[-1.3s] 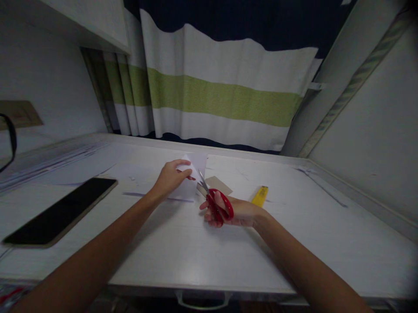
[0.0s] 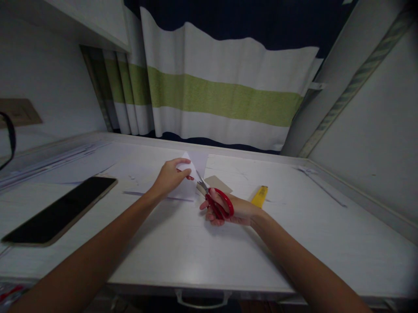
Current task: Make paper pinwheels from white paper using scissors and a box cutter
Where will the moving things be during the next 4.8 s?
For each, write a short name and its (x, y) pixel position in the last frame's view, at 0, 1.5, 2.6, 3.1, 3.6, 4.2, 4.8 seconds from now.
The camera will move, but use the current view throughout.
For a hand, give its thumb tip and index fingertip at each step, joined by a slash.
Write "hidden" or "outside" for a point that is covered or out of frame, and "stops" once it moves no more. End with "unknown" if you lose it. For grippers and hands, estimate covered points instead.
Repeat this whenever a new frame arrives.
red-handled scissors: (214, 197) (212, 195) (232, 184) (239, 183) stops
white paper pinwheel square: (195, 164) (193, 166) (203, 178) (212, 182) (215, 197) (216, 201) (215, 205)
left hand: (193, 171)/(192, 162) (192, 170)/(191, 162) (200, 172)/(202, 178) (208, 181)/(213, 184) (211, 197)/(212, 197) (213, 207)/(211, 203) (211, 202)/(213, 205)
right hand: (210, 190)/(199, 208) (209, 190)/(208, 207) (234, 185)/(236, 186) (221, 179)/(220, 185) (219, 194)/(221, 198) (218, 193)/(212, 195) (216, 200)/(213, 202)

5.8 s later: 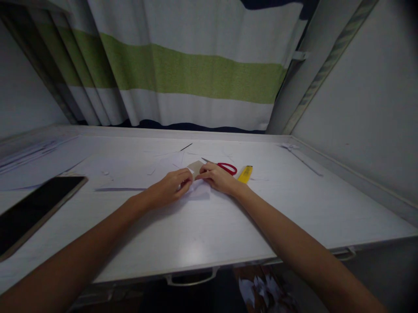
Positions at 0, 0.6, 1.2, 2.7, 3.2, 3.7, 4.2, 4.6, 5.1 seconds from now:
left hand: (192, 185)/(193, 187) (193, 187)/(195, 190) (190, 190)/(191, 195) (192, 191)/(196, 194) (193, 192)/(196, 194) (191, 193)/(195, 196) (191, 194)/(195, 197) (189, 198)/(196, 196) (186, 199)/(196, 196)
right hand: (203, 179)/(195, 182) (198, 181)/(194, 182) (198, 186)/(197, 190) (210, 176)/(209, 180) (212, 185)/(214, 183) (211, 184)/(213, 189) (206, 185)/(207, 188) (202, 190)/(200, 190) (201, 190)/(196, 190)

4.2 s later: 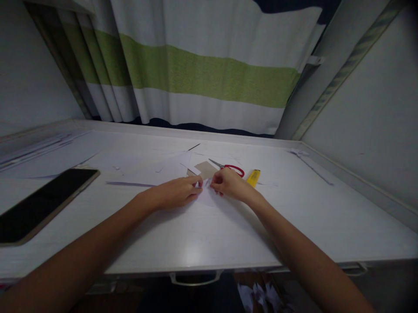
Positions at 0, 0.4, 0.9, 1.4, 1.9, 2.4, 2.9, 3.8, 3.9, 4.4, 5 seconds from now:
right hand: (213, 186)/(214, 189) (209, 190)/(207, 191) (208, 191)/(204, 190) (207, 191)/(203, 191) (213, 192)/(209, 193) (215, 205)/(213, 201) (212, 196)/(210, 196) (207, 187)/(205, 189) stops

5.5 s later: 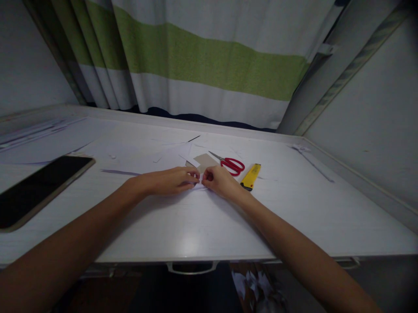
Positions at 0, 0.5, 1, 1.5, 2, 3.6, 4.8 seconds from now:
white paper pinwheel square: (200, 183) (202, 185) (200, 183) (202, 185) (205, 182) (206, 183) (208, 184)
left hand: (195, 186)/(202, 188) (199, 187)/(204, 188) (195, 185)/(203, 189) (193, 197)/(202, 195) (199, 184)/(205, 188) (195, 185)/(199, 179) (202, 189)/(207, 185)
right hand: (205, 181)/(204, 183) (207, 182)/(203, 182) (207, 183)/(202, 184) (206, 183)/(203, 183) (210, 187)/(207, 182) (214, 179)/(207, 181) (213, 180)/(208, 182)

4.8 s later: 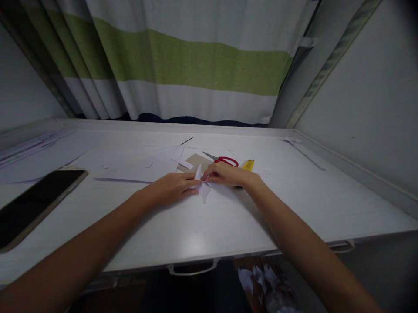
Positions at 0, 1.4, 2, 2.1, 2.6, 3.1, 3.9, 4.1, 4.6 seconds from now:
left hand: (196, 190)/(202, 186) (197, 182)/(210, 180) (202, 185)/(208, 174) (199, 185)/(204, 176) (193, 194)/(203, 188) (199, 189)/(206, 183) (199, 194)/(205, 187) (199, 189)/(205, 186) (199, 183)/(200, 182)

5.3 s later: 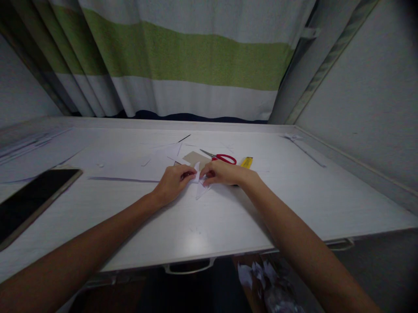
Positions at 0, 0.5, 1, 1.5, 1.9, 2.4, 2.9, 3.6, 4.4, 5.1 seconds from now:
left hand: (194, 176)/(197, 174) (195, 179)/(198, 179) (194, 180)/(197, 181) (195, 181)/(200, 181) (195, 180)/(199, 181) (188, 179)/(196, 180) (191, 179)/(196, 172) (191, 179)/(199, 178) (188, 186)/(195, 188) (188, 187)/(195, 190)
right hand: (205, 186)/(199, 181) (206, 186)/(201, 182) (205, 180)/(201, 183) (203, 179)/(202, 177) (205, 178)/(201, 178) (205, 177)/(200, 180) (206, 177)/(200, 179) (205, 178)/(199, 179) (203, 183)/(197, 187) (204, 185)/(198, 189)

